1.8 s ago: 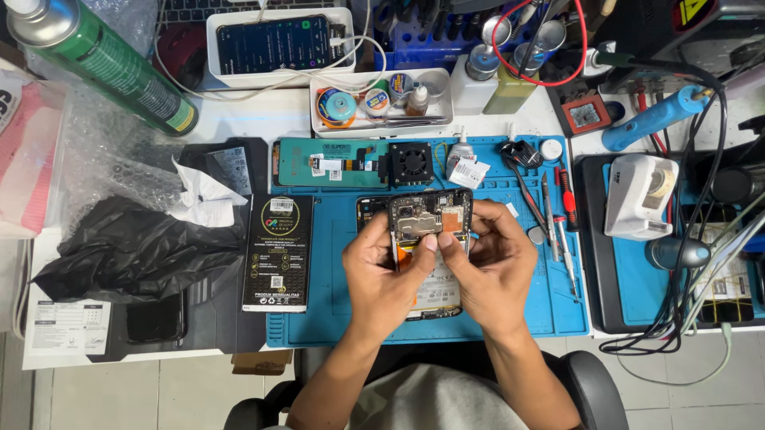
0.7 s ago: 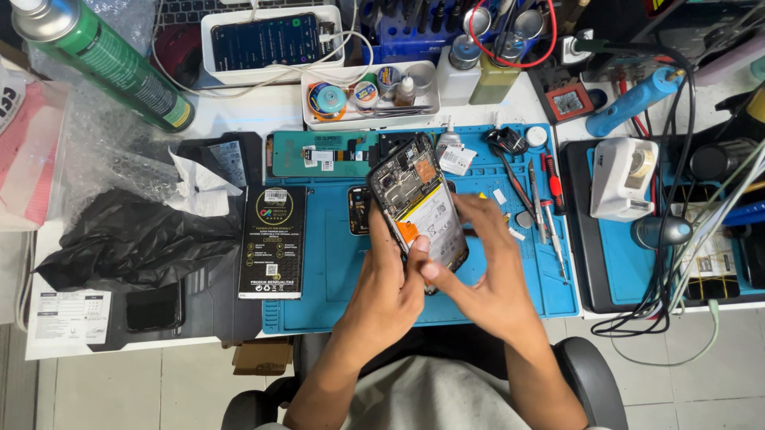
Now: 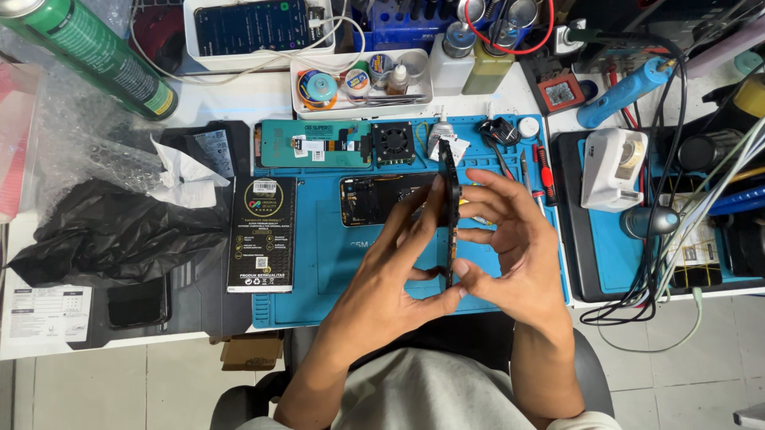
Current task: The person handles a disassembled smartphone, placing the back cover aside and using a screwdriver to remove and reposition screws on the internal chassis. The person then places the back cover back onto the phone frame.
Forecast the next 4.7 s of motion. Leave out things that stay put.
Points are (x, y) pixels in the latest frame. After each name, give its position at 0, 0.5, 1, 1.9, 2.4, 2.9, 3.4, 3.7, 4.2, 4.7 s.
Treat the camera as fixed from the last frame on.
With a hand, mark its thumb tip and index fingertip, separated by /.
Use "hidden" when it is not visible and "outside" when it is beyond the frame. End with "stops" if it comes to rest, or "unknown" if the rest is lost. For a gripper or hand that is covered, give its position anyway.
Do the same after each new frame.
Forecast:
opened smartphone chassis with battery: (449, 215) (450, 221) (471, 237) (478, 223) (474, 230) (470, 230) (461, 226) (433, 212) (446, 193) (461, 188)
left hand: (460, 294)/(438, 182) (467, 293)/(446, 186) (469, 272)/(456, 218) (330, 218)/(336, 224) (458, 272)/(467, 235) (468, 273)/(464, 263) (358, 198)/(327, 185) (412, 241)/(410, 206) (418, 259)/(417, 254) (431, 291)/(433, 229)
right hand: (454, 265)/(472, 174) (457, 265)/(478, 186) (508, 265)/(478, 179) (509, 251)/(465, 170) (503, 261)/(473, 176) (501, 259)/(481, 170) (488, 258)/(482, 168) (427, 247)/(485, 189) (433, 228)/(515, 176) (447, 218)/(530, 171)

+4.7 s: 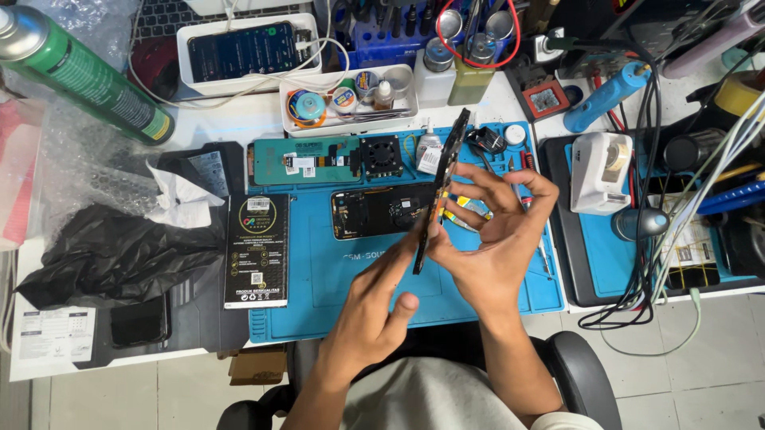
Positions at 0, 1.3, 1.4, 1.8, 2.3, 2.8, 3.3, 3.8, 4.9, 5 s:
opened smartphone chassis with battery: (440, 193) (454, 220) (451, 221) (467, 233) (480, 242) (449, 276) (418, 276) (424, 264) (410, 253) (412, 267)
left hand: (414, 293)/(416, 234) (344, 314)/(362, 288) (371, 279)/(373, 248) (442, 296)/(394, 212) (432, 300)/(407, 226) (397, 240)/(382, 215) (370, 219)/(361, 219) (346, 233)/(312, 184) (403, 286)/(376, 212) (391, 301)/(367, 231)
right hand: (429, 223)/(504, 175) (490, 228)/(436, 171) (484, 232)/(435, 171) (521, 245)/(443, 179) (549, 262)/(444, 181) (487, 285)/(440, 209) (451, 299)/(426, 211) (457, 276)/(424, 198) (445, 307)/(449, 222) (450, 313)/(452, 233)

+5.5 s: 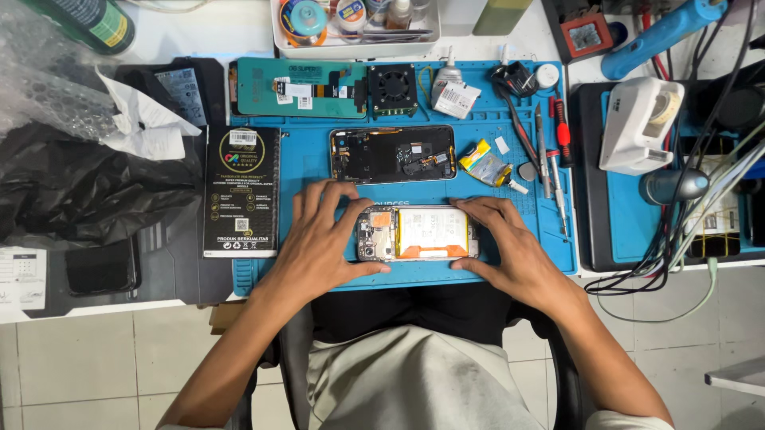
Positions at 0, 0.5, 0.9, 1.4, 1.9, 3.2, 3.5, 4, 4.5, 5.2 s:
small black speaker cover bracket: (414, 156) (414, 156) (414, 156) (414, 156) (414, 156) (414, 156) (414, 156) (414, 156) (411, 163) (497, 184)
left hand: (384, 276)/(364, 205) (375, 266)/(368, 217) (379, 268)/(376, 234) (384, 265)/(379, 235) (369, 229)/(375, 210) (366, 240)/(372, 222) (373, 239)/(370, 228) (337, 201)/(322, 129) (337, 201)/(327, 120) (339, 201)/(332, 124)
right hand: (454, 268)/(459, 205) (475, 261)/(477, 211) (470, 270)/(472, 233) (516, 409)/(485, 387) (529, 378)/(514, 359) (467, 250)/(470, 224) (471, 248)/(473, 223) (446, 178)/(438, 160) (436, 171)/(436, 151) (510, 203)/(511, 183)

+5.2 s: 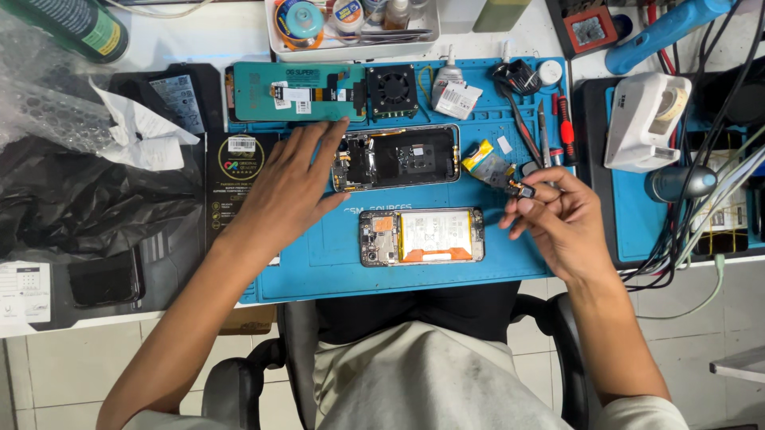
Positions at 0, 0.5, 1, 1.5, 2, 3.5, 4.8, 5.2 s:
small black speaker cover bracket: (509, 184) (492, 189) (479, 172) (452, 151) (462, 163) (508, 276) (486, 231) (484, 230)
left hand: (345, 198)/(340, 118) (346, 197)/(341, 123) (346, 197)/(340, 129) (366, 201)/(355, 125) (403, 199)/(403, 139) (495, 256)/(502, 248) (486, 240)/(487, 202) (485, 253)/(483, 203)
right hand: (522, 203)/(524, 183) (505, 205)/(503, 183) (506, 175)/(486, 191) (467, 145)/(454, 150) (490, 179)/(484, 159) (509, 327)/(513, 262) (491, 247)/(487, 212) (488, 246)/(485, 215)

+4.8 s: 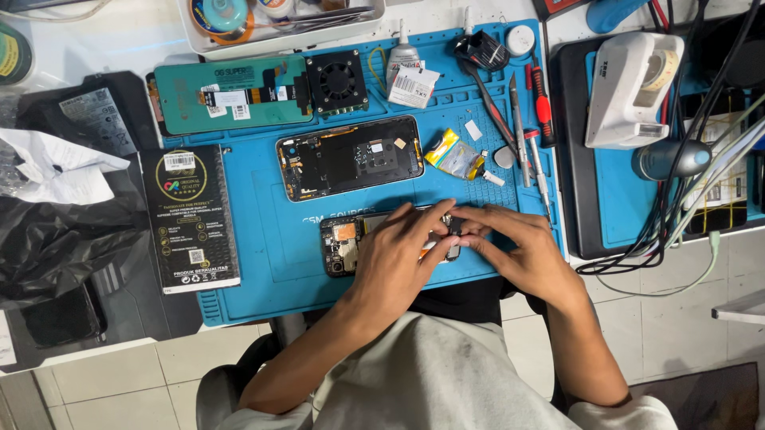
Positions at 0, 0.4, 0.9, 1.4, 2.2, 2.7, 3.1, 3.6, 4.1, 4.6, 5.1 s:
silver precision screwdriver with red cap: (539, 174) (539, 174) (539, 174) (539, 174) (539, 174) (539, 174) (539, 174) (539, 174) (539, 174) (539, 174) (524, 164)
left hand: (455, 242)/(453, 201) (455, 257)/(449, 203) (455, 256)/(447, 200) (454, 255)/(443, 191) (449, 254)/(439, 208) (450, 255)/(443, 207) (449, 253)/(444, 212) (445, 247)/(442, 210) (440, 259)/(447, 233) (435, 268)/(437, 227) (329, 200)/(325, 162)
right hand: (465, 243)/(458, 207) (461, 244)/(455, 211) (458, 242)/(455, 214) (461, 239)/(451, 208) (449, 251)/(452, 214) (446, 273)/(454, 231) (450, 280)/(462, 252) (448, 269)/(460, 256) (460, 261)/(468, 245) (525, 155)/(535, 134) (536, 175)/(535, 143)

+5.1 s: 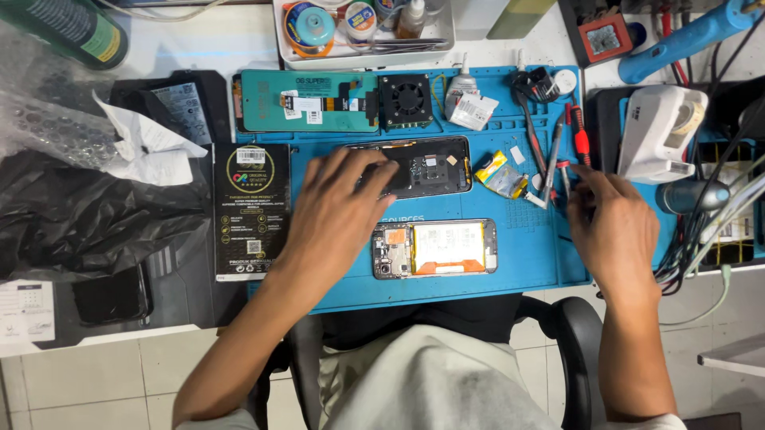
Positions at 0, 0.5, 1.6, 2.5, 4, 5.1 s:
silver precision screwdriver with red cap: (567, 188) (598, 194) (581, 224) (568, 238) (539, 234) (580, 246)
left hand: (389, 203)/(389, 168) (414, 176)/(412, 172) (508, 242)/(500, 225) (512, 248)/(518, 227) (497, 246)/(507, 222) (511, 245)/(516, 216)
right hand: (574, 199)/(575, 170) (598, 200)/(619, 162) (558, 226)/(648, 190) (548, 243)/(617, 219) (521, 240)/(569, 210) (548, 250)/(643, 235)

